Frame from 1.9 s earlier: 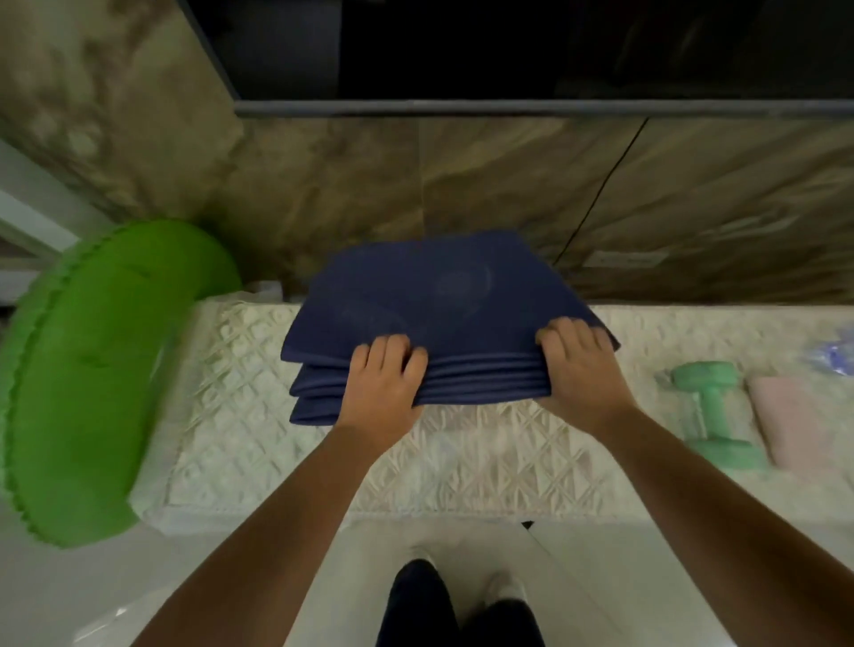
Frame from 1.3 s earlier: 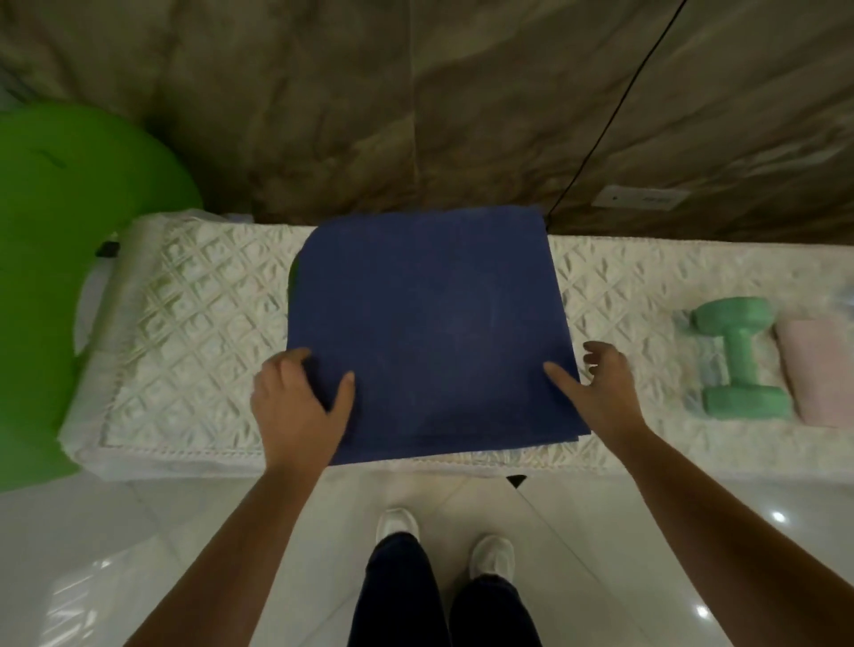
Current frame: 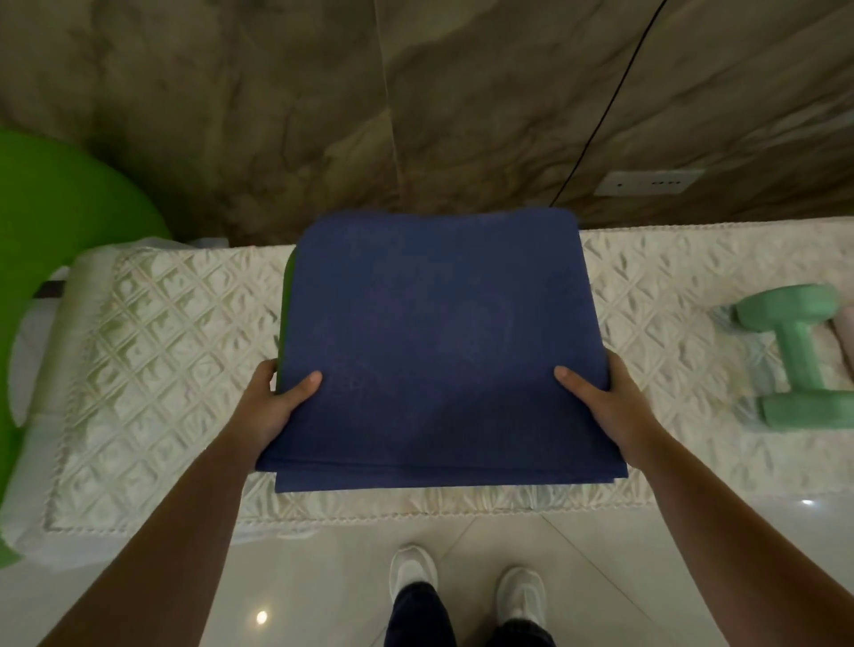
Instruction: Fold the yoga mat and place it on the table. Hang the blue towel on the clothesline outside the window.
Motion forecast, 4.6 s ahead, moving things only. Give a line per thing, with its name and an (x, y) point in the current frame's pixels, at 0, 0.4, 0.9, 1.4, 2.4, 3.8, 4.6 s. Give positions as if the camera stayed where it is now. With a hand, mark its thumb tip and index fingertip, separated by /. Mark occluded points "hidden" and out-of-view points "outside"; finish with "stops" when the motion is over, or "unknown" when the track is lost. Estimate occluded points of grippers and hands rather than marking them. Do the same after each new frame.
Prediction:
navy folded yoga mat: (440, 347) (441, 349) (450, 346) (465, 357) (720, 625) hidden hidden
left hand: (320, 368)/(300, 360) (292, 382)/(298, 386) (292, 386)/(285, 389) (277, 395)/(253, 384) outside outside unknown
right hand: (558, 363)/(579, 339) (579, 350)/(583, 314) (591, 354)/(584, 340) (616, 380)/(627, 366) unknown

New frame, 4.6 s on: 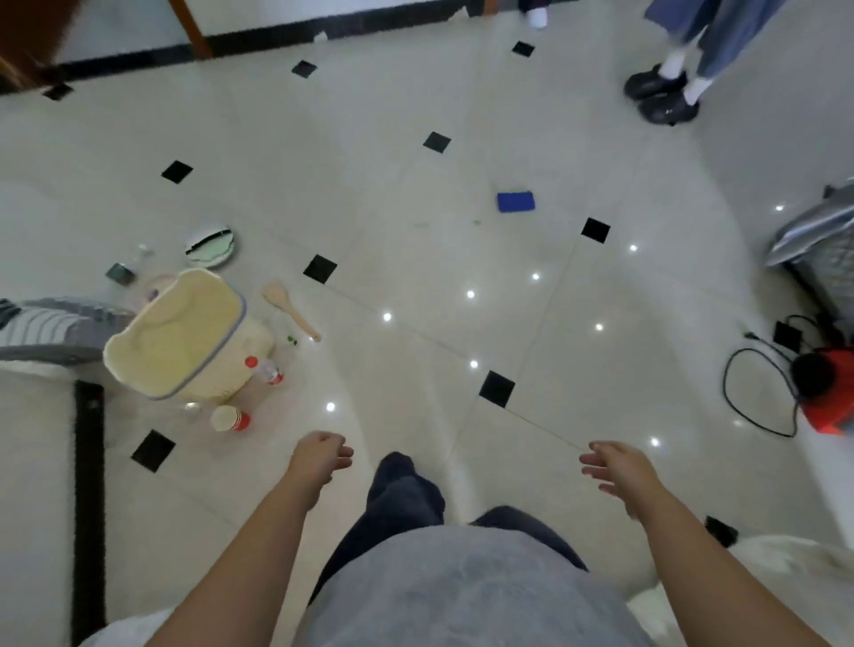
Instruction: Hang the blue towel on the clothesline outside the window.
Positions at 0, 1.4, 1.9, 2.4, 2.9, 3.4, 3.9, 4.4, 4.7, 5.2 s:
blue towel: (515, 201) (515, 201) (515, 201) (516, 204) (516, 191) (539, 102) outside (592, 29) (680, 335) outside
left hand: (340, 438)/(345, 439) (483, 108)/(486, 113) (495, 180)/(495, 181) (506, 194)/(500, 195) (505, 178)/(505, 178) (522, 83)/(523, 84) outside (583, 59)/(593, 27) (733, 401)/(754, 389) outside
right hand: (594, 444)/(586, 446) (586, 133)/(580, 142) (526, 179)/(525, 177) (518, 201)/(516, 194) (517, 182)/(516, 184) (541, 88)/(539, 89) outside (578, 12)/(574, 19) (683, 337)/(683, 343) outside

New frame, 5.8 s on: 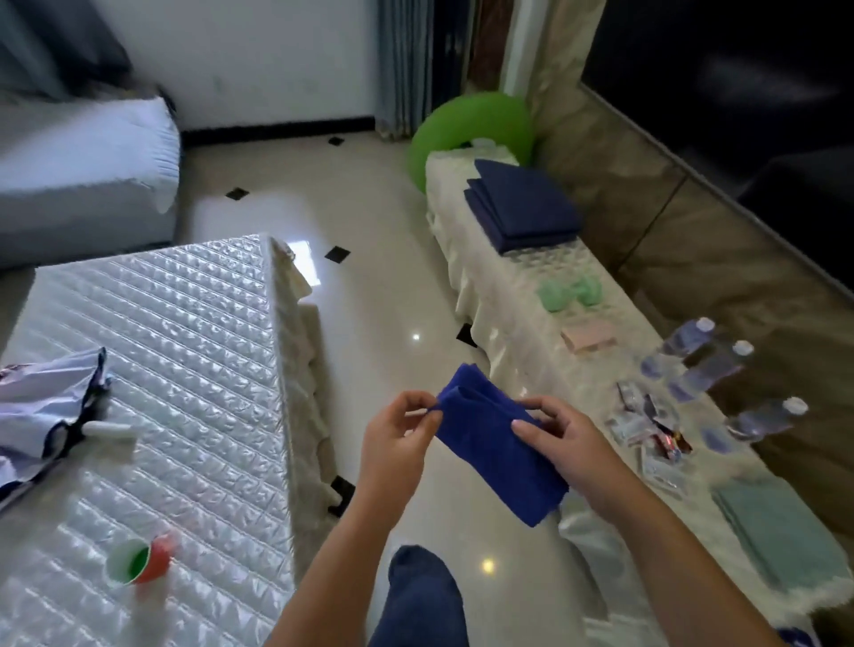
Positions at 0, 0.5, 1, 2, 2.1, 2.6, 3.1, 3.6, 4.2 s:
blue towel: (496, 444) (419, 166) (370, 48) outside outside outside outside outside outside
left hand: (438, 410)/(447, 407) (406, 158)/(411, 148) (359, 44)/(356, 39) outside outside outside outside outside outside
right hand: (510, 418)/(504, 405) (420, 158)/(422, 144) (359, 40)/(360, 31) outside outside outside outside outside outside

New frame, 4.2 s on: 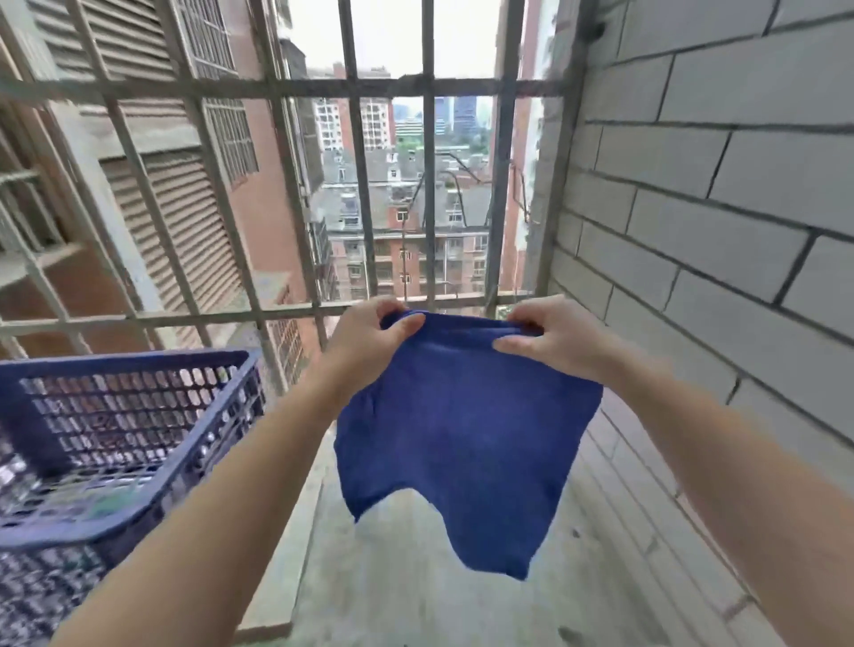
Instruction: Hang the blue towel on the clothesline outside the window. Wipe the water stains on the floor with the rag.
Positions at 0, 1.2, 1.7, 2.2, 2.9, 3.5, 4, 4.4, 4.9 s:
blue towel: (467, 427) (468, 317) (469, 327) (467, 329) (467, 324) (469, 324) (476, 319) stops
left hand: (420, 311)/(416, 325) (406, 254)/(416, 247) (434, 271)/(433, 272) (437, 284)/(439, 284) (442, 279)/(444, 279) (443, 280)/(445, 277) (419, 360)/(426, 355) (426, 624)/(447, 624) outside
right hand: (493, 340)/(523, 347) (535, 237)/(543, 239) (513, 267)/(514, 264) (511, 282)/(508, 283) (511, 282)/(505, 283) (519, 288)/(513, 284) (540, 347)/(534, 333) (592, 632)/(571, 617) unknown

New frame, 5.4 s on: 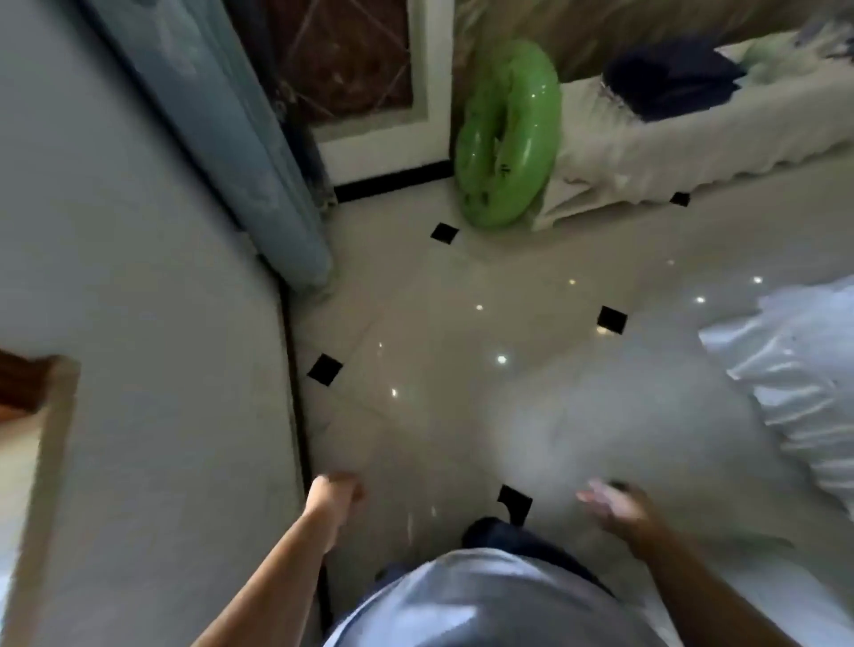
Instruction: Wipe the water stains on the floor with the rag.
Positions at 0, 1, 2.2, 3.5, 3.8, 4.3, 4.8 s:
left hand: (355, 481)/(366, 487) (593, 197)/(603, 193) outside outside outside outside outside
right hand: (582, 466)/(583, 493) (801, 254)/(790, 255) outside outside outside outside outside

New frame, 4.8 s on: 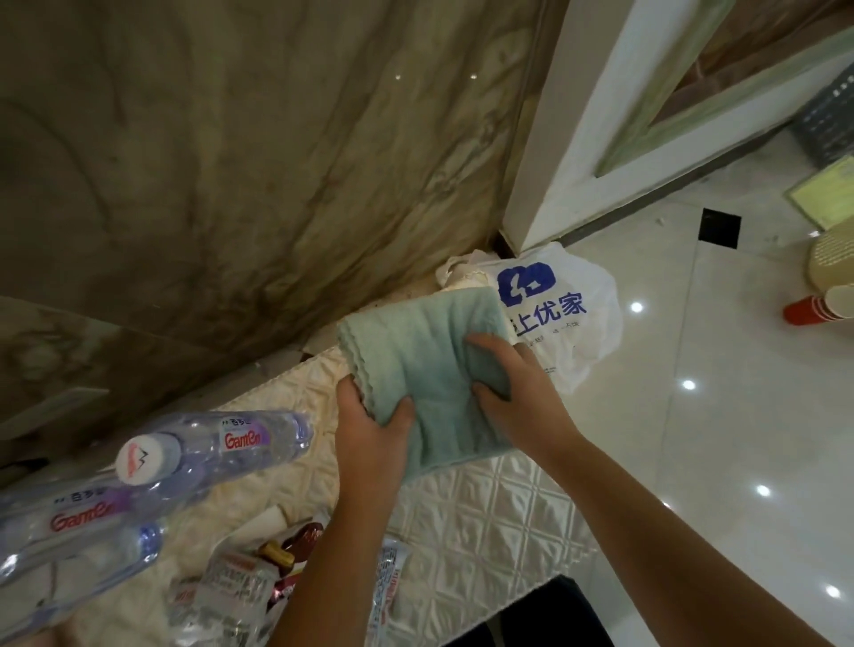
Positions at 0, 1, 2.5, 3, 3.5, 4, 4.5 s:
pale green rag: (432, 376) hidden hidden outside outside outside outside

